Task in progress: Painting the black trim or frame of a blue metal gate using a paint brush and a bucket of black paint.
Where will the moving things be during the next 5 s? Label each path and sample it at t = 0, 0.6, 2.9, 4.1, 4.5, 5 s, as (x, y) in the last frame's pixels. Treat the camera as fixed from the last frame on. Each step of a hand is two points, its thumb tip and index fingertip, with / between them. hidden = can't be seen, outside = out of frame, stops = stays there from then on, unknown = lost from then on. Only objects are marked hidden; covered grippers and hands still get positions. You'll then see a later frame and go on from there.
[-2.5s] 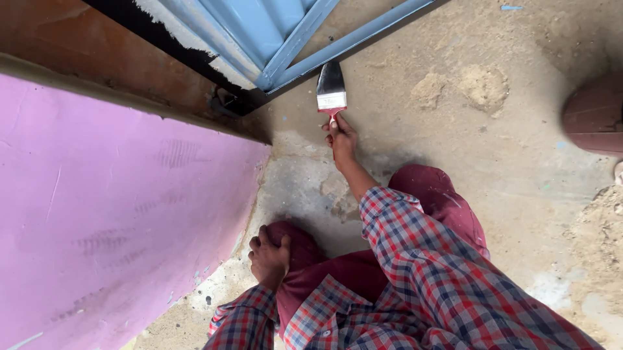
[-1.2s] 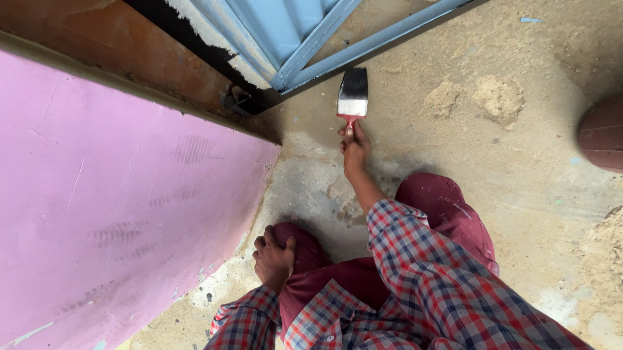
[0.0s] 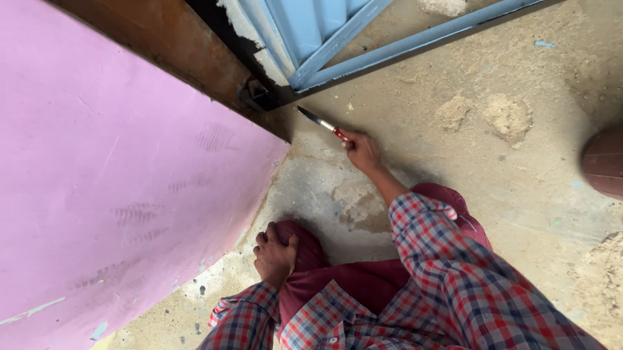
red-handled paint brush: (330, 127) (354, 102) (515, 25) outside outside (470, 112)
left hand: (295, 236)/(269, 222) (295, 238)/(269, 223) (277, 243)/(252, 228) (379, 313)/(364, 265) outside/(439, 324) (311, 269)/(292, 248)
right hand: (344, 143)/(341, 130) (363, 117)/(365, 104) (500, 61)/(515, 35) outside outside (462, 131)/(473, 112)

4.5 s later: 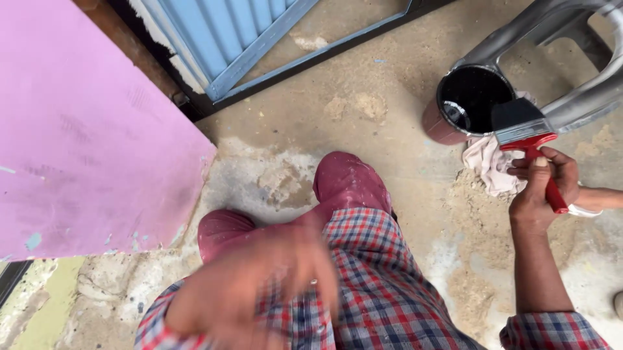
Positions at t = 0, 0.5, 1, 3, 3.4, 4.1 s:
red-handled paint brush: (531, 146) (341, 109) (320, 95) (479, 114) (456, 112) (386, 106)
left hand: (300, 210)/(293, 161) (252, 255)/(233, 241) (249, 255)/(233, 243) unknown
right hand: (542, 159)/(545, 154) (339, 120)/(345, 110) (317, 105)/(323, 95) (479, 108)/(482, 108) unknown

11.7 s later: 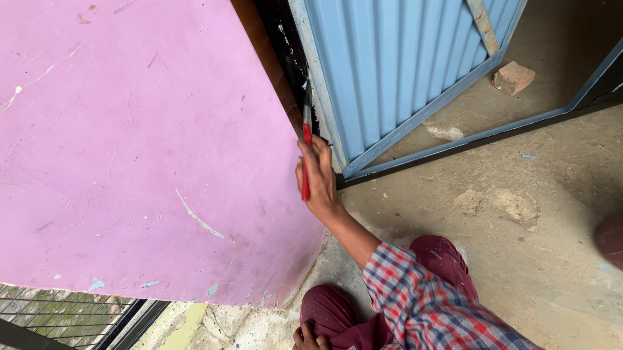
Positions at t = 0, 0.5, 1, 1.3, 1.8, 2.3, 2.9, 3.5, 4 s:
red-handled paint brush: (307, 131) (304, 115) (309, 133) (315, 155) (308, 133) (317, 148) (319, 153) (323, 164) (322, 167)
right hand: (300, 159)/(300, 140) (298, 145)/(296, 124) (303, 162)/(302, 142) (310, 181)/(310, 163) (302, 160)/(300, 142) (312, 173)/(310, 155) (313, 177)/(312, 161) (319, 187)/(318, 172) (317, 187)/(316, 173)

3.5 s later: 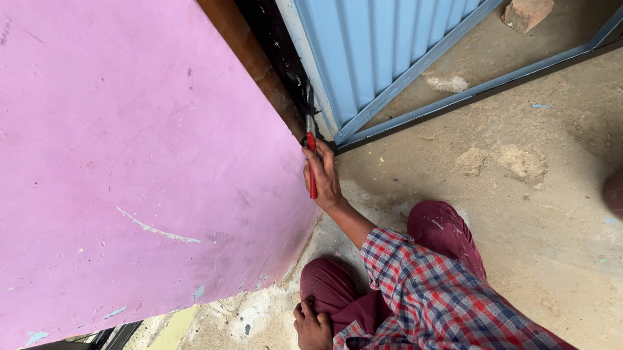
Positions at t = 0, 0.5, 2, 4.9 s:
red-handled paint brush: (311, 136) (309, 140) (315, 146) outside
left hand: (321, 313)/(311, 296) (320, 312)/(309, 296) (322, 313)/(311, 297) (344, 286)/(339, 278)
right hand: (307, 163)/(304, 147) (304, 163)/(302, 149) (311, 168)/(309, 153) outside

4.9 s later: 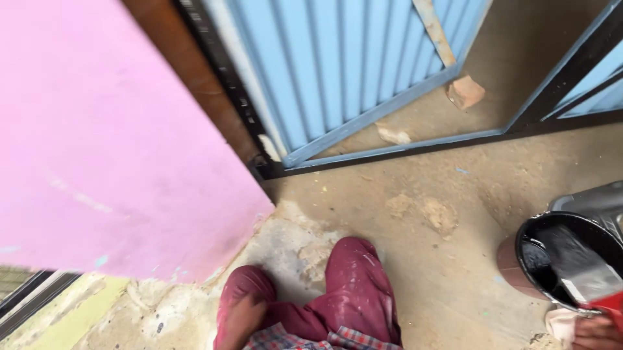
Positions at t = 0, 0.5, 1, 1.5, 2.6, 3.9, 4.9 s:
red-handled paint brush: (590, 280) (350, 337) (246, 288) (262, 227) (267, 180) (280, 197) (281, 194)
left hand: (265, 299)/(263, 292) outside (248, 314)/(259, 304) (258, 324)/(237, 302) (255, 342)/(242, 324) stops
right hand: (602, 296)/(598, 288) outside (266, 316)/(260, 292) (268, 245)/(257, 245) (268, 193)/(259, 196) (280, 209)/(273, 215) (283, 205)/(276, 210)

